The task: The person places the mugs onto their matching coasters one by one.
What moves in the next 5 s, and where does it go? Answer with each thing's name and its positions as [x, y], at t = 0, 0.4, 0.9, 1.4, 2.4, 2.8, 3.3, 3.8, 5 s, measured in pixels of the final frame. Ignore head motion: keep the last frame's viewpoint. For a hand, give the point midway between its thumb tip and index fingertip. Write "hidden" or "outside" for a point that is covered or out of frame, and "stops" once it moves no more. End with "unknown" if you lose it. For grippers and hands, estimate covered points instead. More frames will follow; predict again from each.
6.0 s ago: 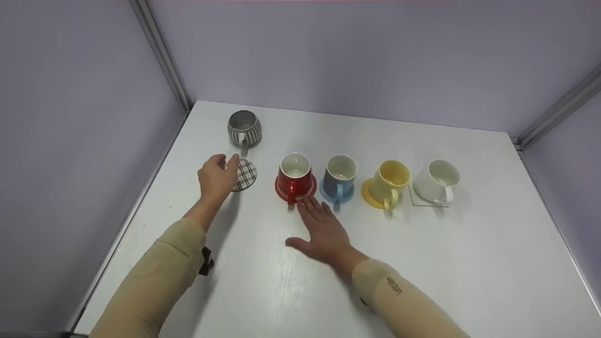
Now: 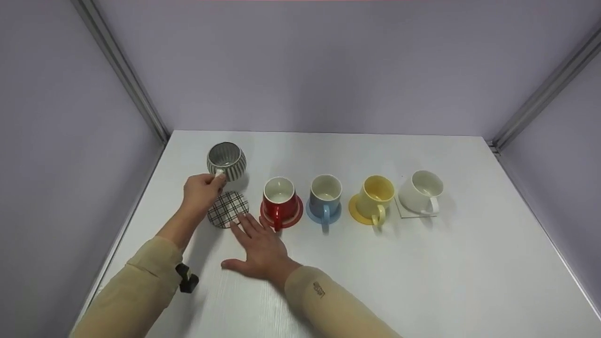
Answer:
gray striped mug: [226, 161] [222, 167] [223, 177] [218, 186] [219, 194] [220, 196] stops
left hand: [221, 182] [218, 188] [217, 200] [213, 209] [214, 214] [214, 217] [216, 218] [216, 221] [215, 225]

